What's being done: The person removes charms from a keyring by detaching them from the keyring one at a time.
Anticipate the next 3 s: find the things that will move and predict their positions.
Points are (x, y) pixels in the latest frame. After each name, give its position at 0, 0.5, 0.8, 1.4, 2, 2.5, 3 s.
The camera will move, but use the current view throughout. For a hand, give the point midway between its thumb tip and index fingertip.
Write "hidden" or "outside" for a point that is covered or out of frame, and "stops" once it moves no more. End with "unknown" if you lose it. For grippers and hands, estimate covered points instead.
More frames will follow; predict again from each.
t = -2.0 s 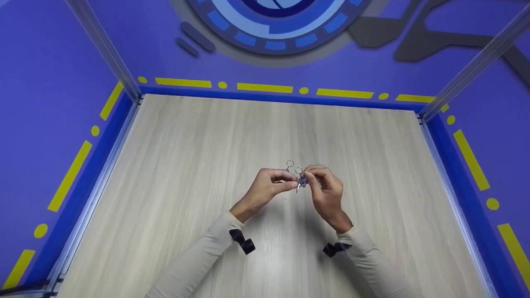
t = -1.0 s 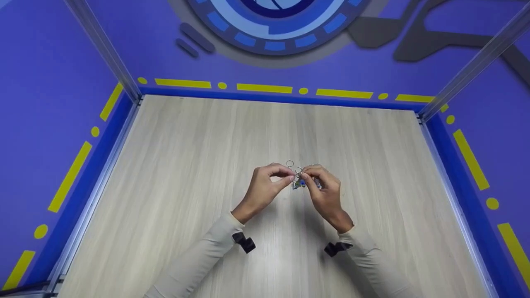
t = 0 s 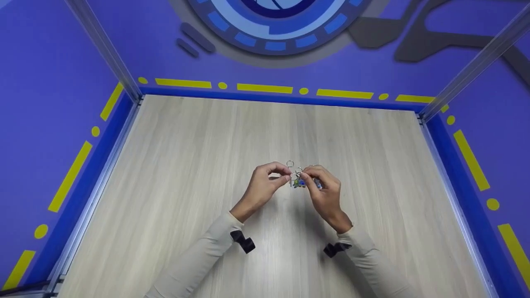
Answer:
silver key on a keyring: (291, 180) (291, 179) (291, 181) (281, 181) (262, 188) (267, 180) (270, 178)
green and light blue charm keychain: (296, 182) (297, 183) (296, 184) (305, 183) (321, 190) stops
left hand: (294, 178) (293, 177) (294, 179) (282, 180) (264, 186) (269, 180) (272, 178)
right hand: (305, 177) (306, 178) (303, 180) (313, 180) (330, 187) (329, 179) (327, 176)

